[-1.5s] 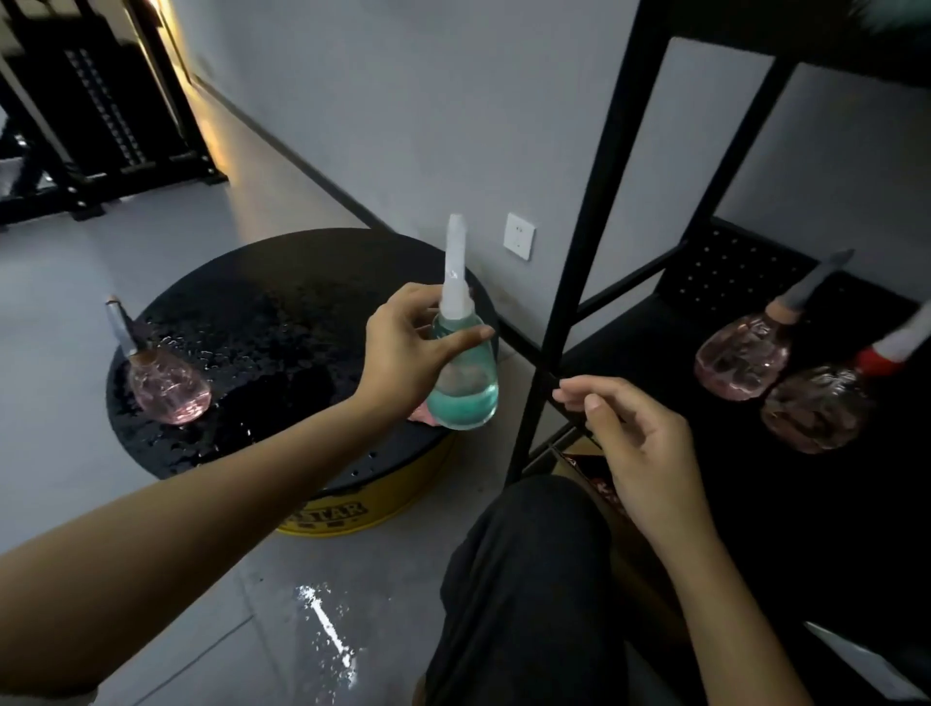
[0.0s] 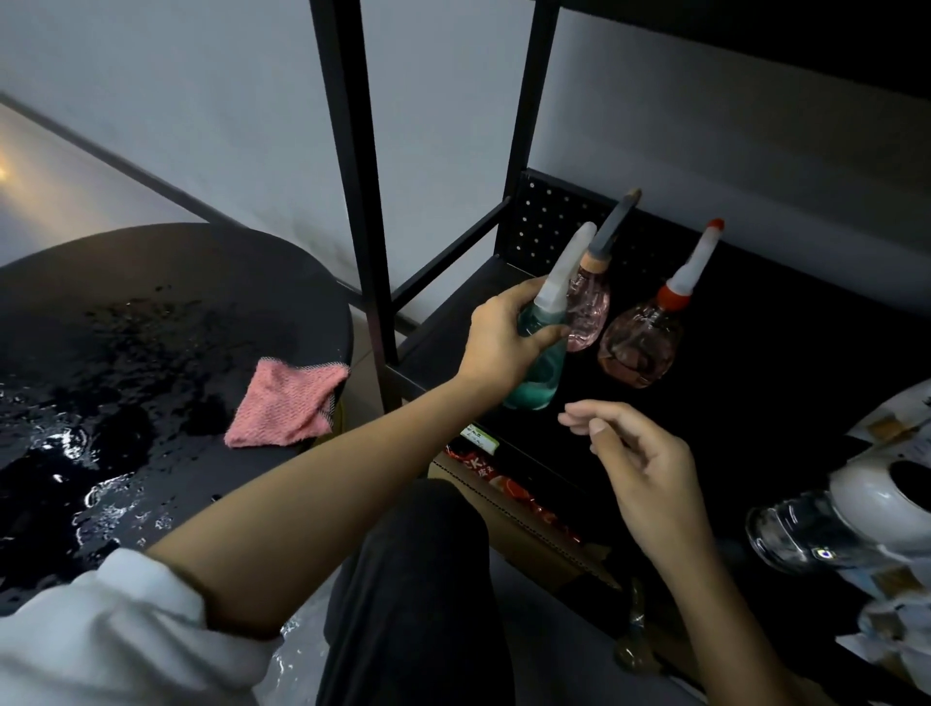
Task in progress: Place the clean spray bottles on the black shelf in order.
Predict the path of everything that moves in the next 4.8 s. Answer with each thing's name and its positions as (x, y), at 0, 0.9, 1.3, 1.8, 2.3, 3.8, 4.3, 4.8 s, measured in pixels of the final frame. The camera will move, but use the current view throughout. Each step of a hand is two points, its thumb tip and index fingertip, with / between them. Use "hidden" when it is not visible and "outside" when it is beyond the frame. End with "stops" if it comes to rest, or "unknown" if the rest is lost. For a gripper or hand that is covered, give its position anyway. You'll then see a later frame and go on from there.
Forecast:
pink spray bottle with gray nozzle: outside outside outside outside outside (564, 427) (609, 397) (623, 392)
left hand: (565, 327)/(551, 279) (180, 383)/(198, 376) outside outside outside (595, 403)/(586, 339) (635, 375)/(625, 329) (637, 374)/(627, 325)
right hand: (591, 424)/(565, 415) (291, 389)/(248, 387) (93, 435)/(46, 443) (33, 468)/outside (109, 462)/(46, 467) (695, 444)/(656, 429) (718, 457)/(684, 443) (683, 453)/(650, 437)

